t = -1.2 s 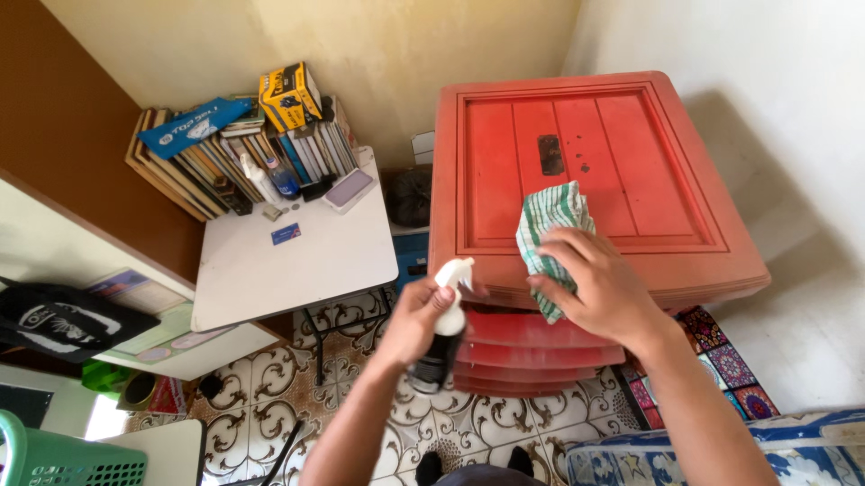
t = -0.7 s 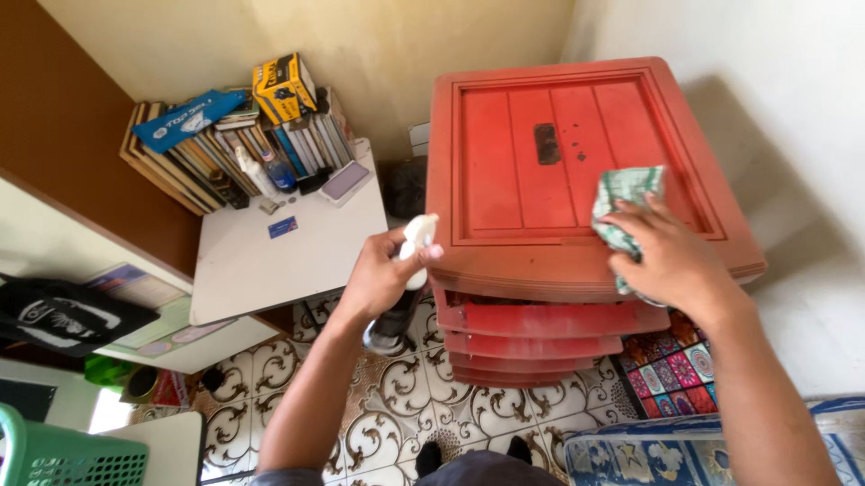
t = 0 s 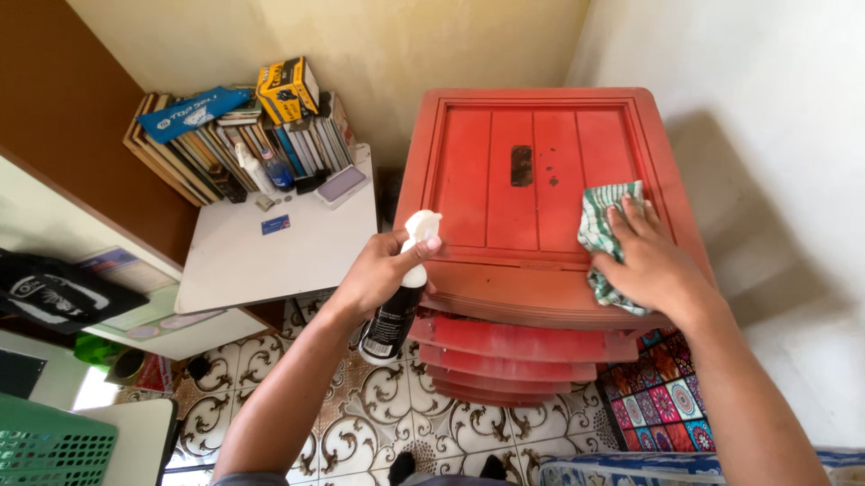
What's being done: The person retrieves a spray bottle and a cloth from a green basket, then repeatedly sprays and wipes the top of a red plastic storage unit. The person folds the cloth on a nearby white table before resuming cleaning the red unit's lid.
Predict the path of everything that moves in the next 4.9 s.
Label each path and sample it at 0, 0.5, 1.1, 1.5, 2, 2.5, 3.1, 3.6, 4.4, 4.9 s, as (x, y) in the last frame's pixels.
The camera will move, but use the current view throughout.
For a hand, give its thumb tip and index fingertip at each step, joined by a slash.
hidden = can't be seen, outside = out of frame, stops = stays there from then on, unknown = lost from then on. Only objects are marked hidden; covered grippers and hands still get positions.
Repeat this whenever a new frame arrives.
black spray bottle with white trigger: (403, 289) (400, 199) (394, 159) (400, 154) (407, 166) (434, 167) (437, 163) (442, 161) (437, 157) (356, 176)
green and white striped cloth: (612, 243) (591, 205) (470, 199) (541, 219) (584, 185) (489, 213) (627, 213) (540, 156) (553, 220) (567, 153)
left hand: (437, 239)/(440, 257) (411, 161)/(423, 155) (403, 121)/(421, 116) (410, 106)/(425, 111) (440, 140)/(446, 132) (466, 144)/(476, 136) (473, 151)/(479, 128) (469, 150)/(481, 117) (458, 141)/(471, 110) (392, 148)/(386, 127)
right hand: (595, 252)/(617, 206) (568, 211)/(594, 171) (451, 213)/(455, 168) (530, 237)/(540, 186) (561, 182)/(584, 155) (466, 219)/(472, 180) (622, 229)/(626, 183) (517, 159)/(528, 126) (550, 239)/(554, 193) (547, 158)/(564, 130)

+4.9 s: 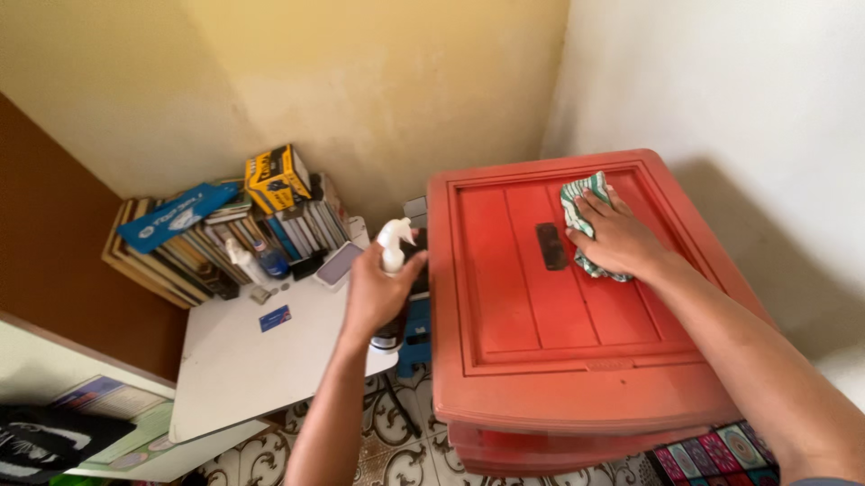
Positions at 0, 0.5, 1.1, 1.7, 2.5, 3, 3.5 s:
black spray bottle with white trigger: (391, 288) (410, 290) (417, 281) (416, 282) (409, 295) stops
green and white striped cloth: (591, 223) (488, 202) (478, 245) (494, 368) (695, 361) (638, 370) (452, 367)
left hand: (427, 253)/(415, 230) (445, 266)/(430, 243) (440, 263)/(429, 238) (441, 260)/(427, 246) (435, 262)/(420, 256) stops
right hand: (572, 231)/(581, 199) (469, 209)/(473, 182) (464, 250)/(467, 225) (491, 386)/(482, 339) (690, 374)/(693, 328) (631, 384)/(634, 337) (428, 386)/(454, 334)

